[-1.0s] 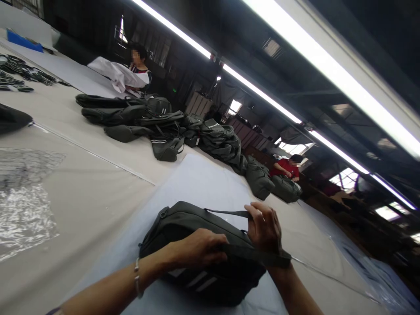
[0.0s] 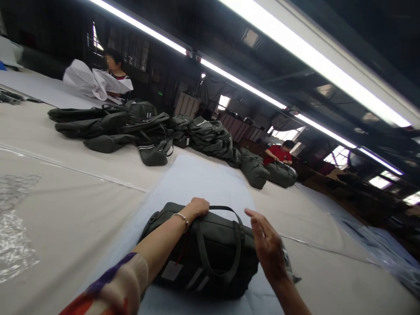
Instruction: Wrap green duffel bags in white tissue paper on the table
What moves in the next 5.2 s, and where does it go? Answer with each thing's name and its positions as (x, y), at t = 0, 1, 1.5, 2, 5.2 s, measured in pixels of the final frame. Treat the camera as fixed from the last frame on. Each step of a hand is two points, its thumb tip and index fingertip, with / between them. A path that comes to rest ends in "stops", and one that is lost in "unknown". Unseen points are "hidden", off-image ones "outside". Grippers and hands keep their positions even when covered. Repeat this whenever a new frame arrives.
green duffel bag: (200, 252) (176, 219) (177, 223) (178, 228) (193, 271)
white tissue paper sheet: (200, 184) (200, 184) (198, 192) (216, 199) (204, 235)
left hand: (210, 212)/(208, 207) (217, 225)/(216, 221) unknown
right hand: (250, 225)/(244, 212) (233, 189)/(231, 192) (220, 190)/(220, 188) (231, 183)/(232, 185) (262, 288)/(254, 276)

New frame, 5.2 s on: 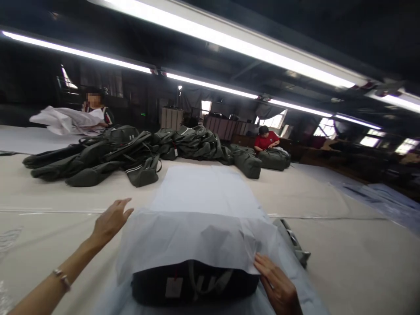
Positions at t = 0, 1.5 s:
white tissue paper sheet: (196, 238) (234, 237)
left hand: (136, 205)/(134, 198) (238, 268)/(246, 254)
right hand: (262, 272)/(252, 263) outside

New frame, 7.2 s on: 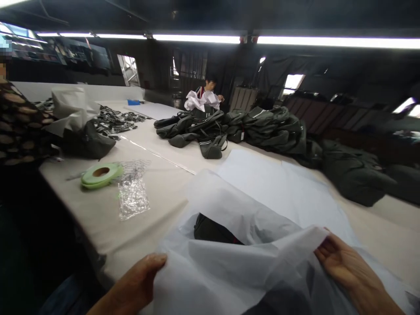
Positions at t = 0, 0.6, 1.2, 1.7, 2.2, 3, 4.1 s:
white tissue paper sheet: (243, 276) (231, 235) (289, 244) (298, 267) (280, 261) (296, 269) (270, 234)

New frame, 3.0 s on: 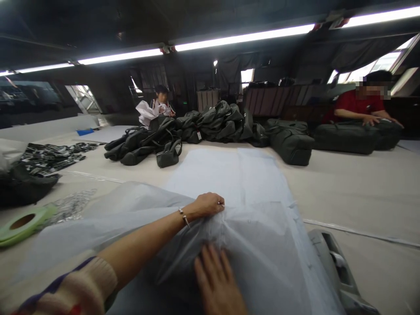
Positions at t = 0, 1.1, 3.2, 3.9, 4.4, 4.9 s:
white tissue paper sheet: (184, 254) (176, 227) (169, 223) (161, 221) (163, 231) (143, 225)
left hand: (221, 209)/(223, 211) (131, 183)/(133, 181) (229, 254)/(223, 222) (217, 228)/(220, 226) (220, 239)/(223, 234) unknown
right hand: (187, 303)/(182, 268) (215, 235)/(221, 214) (253, 218)/(261, 222) (219, 222)/(212, 211) (224, 216)/(216, 210) (147, 199)/(154, 180)

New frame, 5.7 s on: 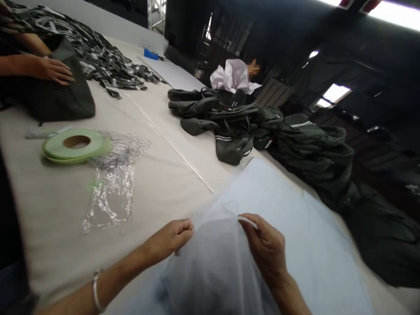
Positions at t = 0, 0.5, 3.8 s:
white tissue paper sheet: (213, 267) (220, 270) outside
left hand: (196, 232)/(188, 240) (206, 243)/(207, 240) outside
right hand: (243, 220)/(238, 218) (226, 215)/(229, 224) outside

